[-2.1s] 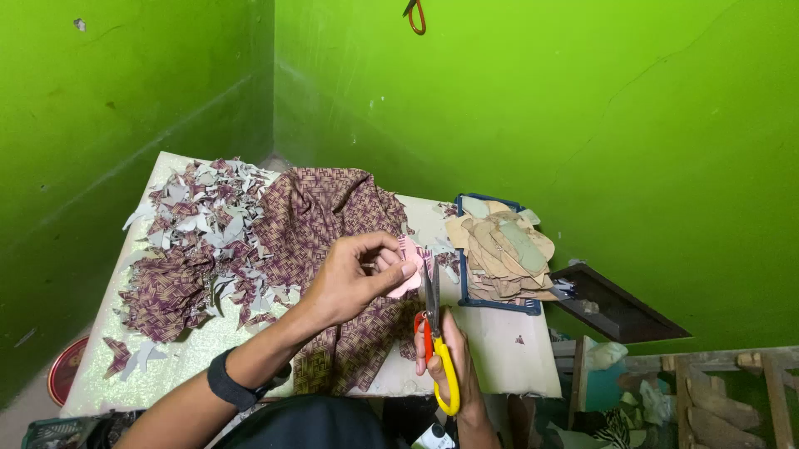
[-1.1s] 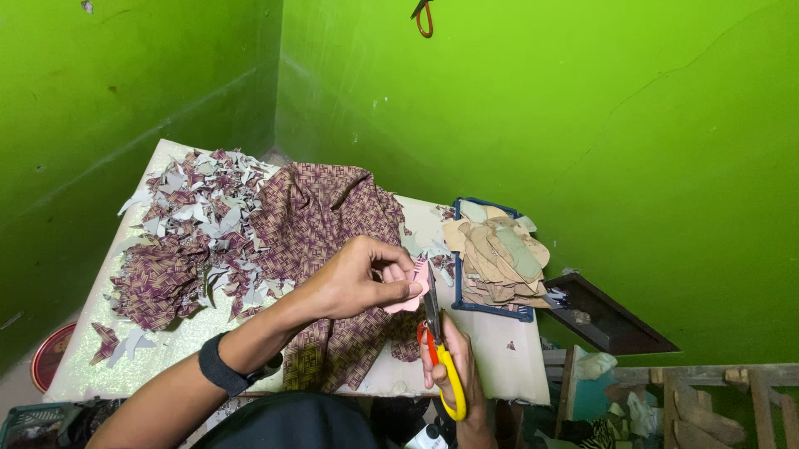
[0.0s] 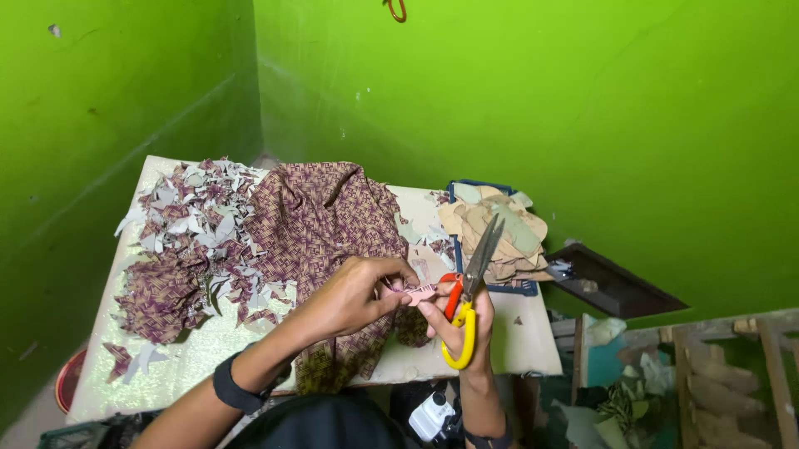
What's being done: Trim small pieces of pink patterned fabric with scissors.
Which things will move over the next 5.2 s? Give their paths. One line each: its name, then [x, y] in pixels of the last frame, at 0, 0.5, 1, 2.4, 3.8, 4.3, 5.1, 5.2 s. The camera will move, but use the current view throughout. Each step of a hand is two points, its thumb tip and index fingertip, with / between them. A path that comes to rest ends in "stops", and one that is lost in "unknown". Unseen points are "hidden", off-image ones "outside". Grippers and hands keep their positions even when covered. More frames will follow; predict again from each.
scissors with red and yellow handles: [468, 293] [445, 320] [450, 330] hidden hidden [434, 331] stops
small pink paper template: [418, 294] [402, 318] [398, 323] [382, 330] hidden hidden [405, 323] [409, 324]
small patterned fabric cutout: [422, 287] [400, 312] [387, 313] [367, 337] hidden hidden hidden hidden
left hand: [408, 298]/[412, 281] [388, 315]/[387, 286] [392, 318]/[387, 314] [378, 340]/[364, 343] [110, 259]/[96, 257] [233, 302]/[230, 317] [386, 338]/[366, 315] [372, 340]/[358, 306]
right hand: [426, 305]/[444, 290] [416, 325]/[439, 318] [461, 348]/[474, 335] [391, 321]/[381, 318] [217, 254]/[224, 252] [245, 313]/[235, 293] [411, 310]/[407, 313] [413, 314]/[411, 318]

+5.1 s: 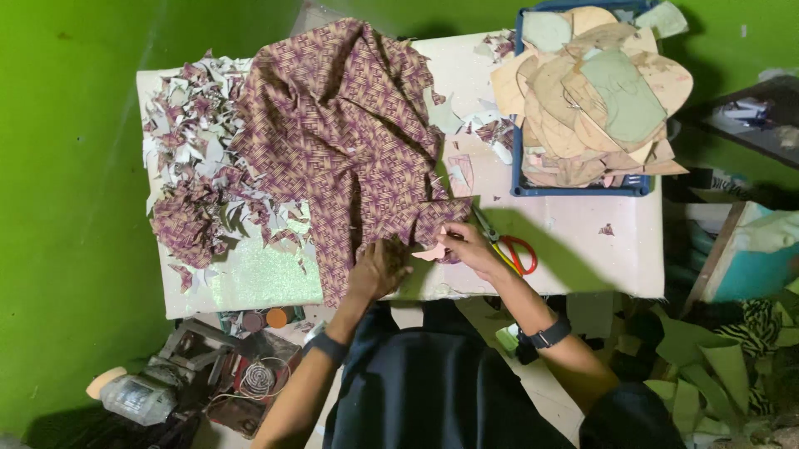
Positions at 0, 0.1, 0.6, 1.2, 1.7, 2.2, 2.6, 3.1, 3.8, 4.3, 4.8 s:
large purple patterned fabric: [350, 143] [353, 137] [348, 137] [350, 142] [342, 135] [334, 114] [334, 125] [328, 130] [330, 138] [329, 148] [330, 132]
left hand: [410, 268]/[387, 243] [405, 261]/[383, 227] [376, 235]/[373, 233] [340, 245]/[343, 240] [307, 276]/[296, 235] [183, 202]/[153, 172] [246, 235]/[238, 225] [264, 231]/[286, 216] [273, 239]/[280, 234] [260, 265]/[265, 246] [284, 256]/[292, 243]
right hand: [438, 238]/[435, 239] [445, 237]/[445, 241] [428, 266]/[439, 215] [448, 237]/[438, 224] [440, 220]/[438, 213] [402, 192]/[395, 179] [351, 228]/[352, 220] [281, 256]/[281, 244] [293, 299]/[282, 290] [307, 299]/[295, 288] [345, 241]/[344, 248]

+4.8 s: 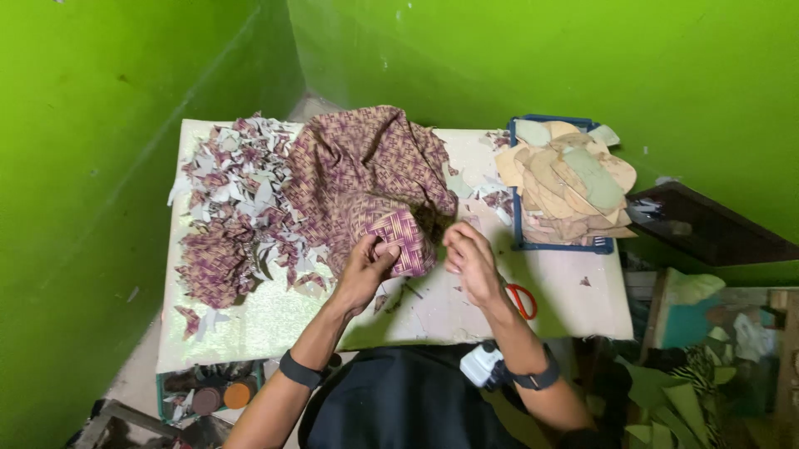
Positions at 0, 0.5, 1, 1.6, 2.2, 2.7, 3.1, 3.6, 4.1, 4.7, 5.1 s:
large purple patterned fabric: [372, 185] [369, 184] [371, 193] [375, 188] [376, 190] [379, 184] [378, 188] [378, 185] [381, 188] [386, 179] [418, 173]
left hand: [396, 248]/[399, 239] [397, 243]/[399, 234] [394, 245]/[399, 231] [393, 243]/[400, 229] [406, 256]/[395, 238] [411, 252]/[401, 232] [412, 259]/[402, 245] [416, 253]/[411, 246] [419, 261]/[411, 244] [426, 254]/[414, 243] [431, 255]/[416, 244]
right hand: [457, 232]/[448, 242] [454, 225]/[438, 237] [437, 246]/[427, 228] [424, 255]/[424, 252] [443, 250]/[449, 238] [439, 250]/[439, 239] [440, 254]/[442, 248] [438, 256]/[443, 252] [439, 257]/[442, 254] [470, 254]/[472, 240] [520, 269]/[525, 260]

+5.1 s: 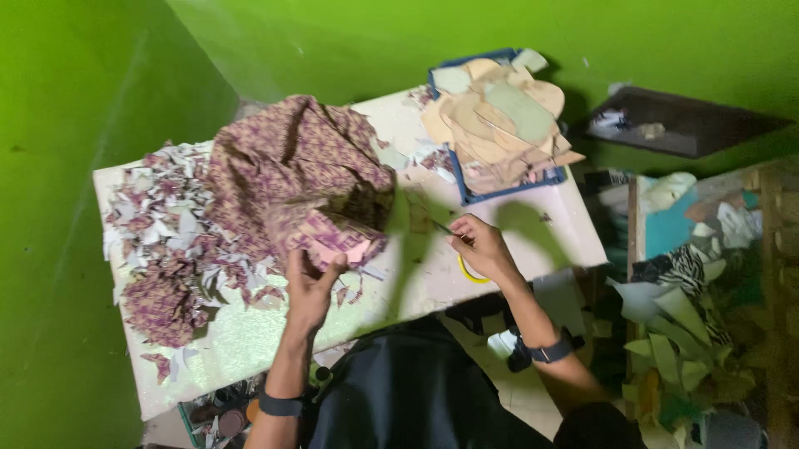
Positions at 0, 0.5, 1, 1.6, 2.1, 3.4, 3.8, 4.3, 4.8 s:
scissors with red and yellow handles: [458, 243] [451, 247] [450, 238] [422, 248] [394, 235] [360, 202] [359, 202] [371, 201] [383, 190]
small pink paper template: [342, 253] [356, 247] [356, 243] [317, 247] [309, 250] [301, 235] [300, 235] [295, 228] [305, 234]
large purple patterned fabric: [301, 177] [327, 168] [324, 164] [280, 202] [249, 214] [262, 193] stops
left hand: [341, 257]/[325, 250] [358, 248]/[338, 240] [356, 247]/[335, 246] [318, 250]/[293, 231] [305, 256]/[285, 236] [323, 249]/[292, 231] [324, 250]/[290, 235] [298, 233]/[281, 236] [307, 238]/[293, 231]
right hand: [450, 239]/[453, 228] [467, 269]/[468, 247] [458, 256]/[469, 239] [441, 273]/[421, 264] [339, 249]/[361, 233] [322, 220]/[339, 208] [322, 221]/[340, 208] [339, 220]/[352, 214] [329, 220]/[353, 203]

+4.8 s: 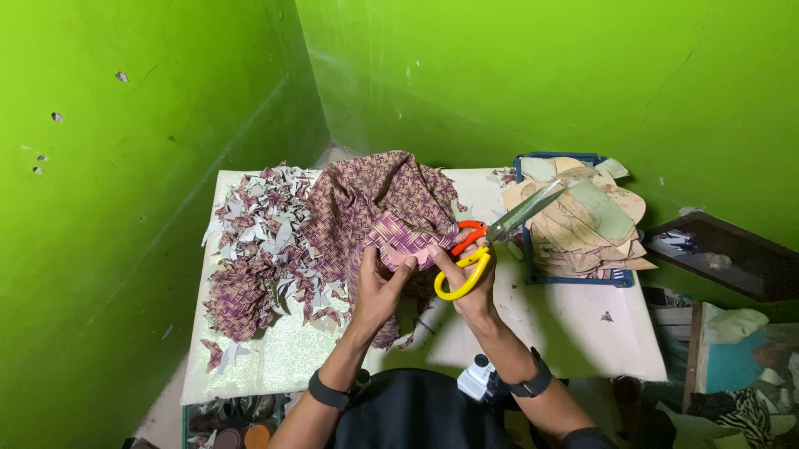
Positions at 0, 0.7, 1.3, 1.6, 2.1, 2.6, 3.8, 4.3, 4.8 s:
scissors with red and yellow handles: [488, 237] [489, 242] [479, 273] [451, 300] [442, 283] [439, 281] [444, 285] [450, 293] [453, 293]
small pink paper template: [409, 257] [414, 256] [398, 244] [394, 237] [402, 240] [404, 242] [409, 245] [405, 247] [409, 256]
large purple patterned fabric: [381, 215] [385, 215] [392, 210] [401, 211] [405, 207] [405, 206] [405, 208] [401, 210] [397, 215]
left hand: [412, 260]/[399, 252] [417, 261]/[403, 248] [403, 246]/[387, 233] [398, 239]/[383, 231] [405, 245]/[392, 239] [410, 245]/[396, 247] [413, 248]/[399, 246] [406, 253]/[390, 250] [412, 259]/[398, 244]
right hand: [433, 251]/[458, 241] [437, 249]/[463, 243] [457, 278]/[465, 275] [447, 311]/[452, 305] [434, 294]/[434, 292] [435, 293]/[436, 304] [451, 307]/[433, 299] [443, 310]/[446, 311] [461, 318]/[445, 315]

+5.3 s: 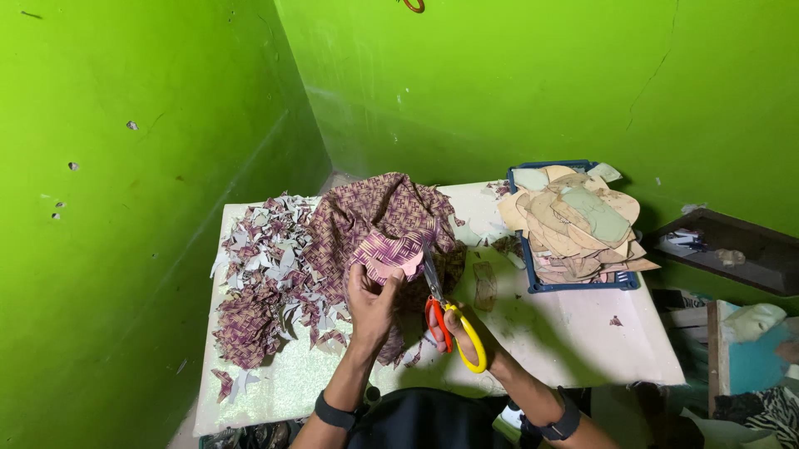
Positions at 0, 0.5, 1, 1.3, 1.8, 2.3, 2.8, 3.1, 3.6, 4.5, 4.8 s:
scissors with red and yellow handles: [441, 301] [445, 304] [446, 308] [445, 313] [442, 324] [442, 333] [452, 339] [448, 341] [447, 340] [445, 340] [442, 343]
small pink paper template: [397, 267] [390, 265] [395, 274] [385, 275] [378, 293] [377, 305] [375, 312] [380, 319] [380, 317] [384, 320] [388, 325]
large purple patterned fabric: [381, 229] [379, 228] [372, 230] [365, 232] [355, 241] [350, 241] [347, 245] stops
left hand: [398, 270]/[386, 258] [392, 268]/[378, 257] [395, 278]/[384, 256] [386, 279]/[377, 258] [379, 298]/[377, 273] [372, 311]/[372, 269] [372, 321]/[376, 285] [377, 328]/[387, 289] [377, 326]/[382, 293] [380, 330]/[379, 302] [384, 336]/[390, 302]
right hand: [452, 315]/[433, 324] [453, 321]/[446, 328] [461, 333]/[446, 332] [461, 337]/[449, 337] [465, 344]/[449, 343] [456, 347]/[451, 346] [457, 348]/[469, 354] [449, 356]/[461, 349] [445, 348]/[461, 350] [447, 354]/[462, 347] [448, 392]/[447, 348]

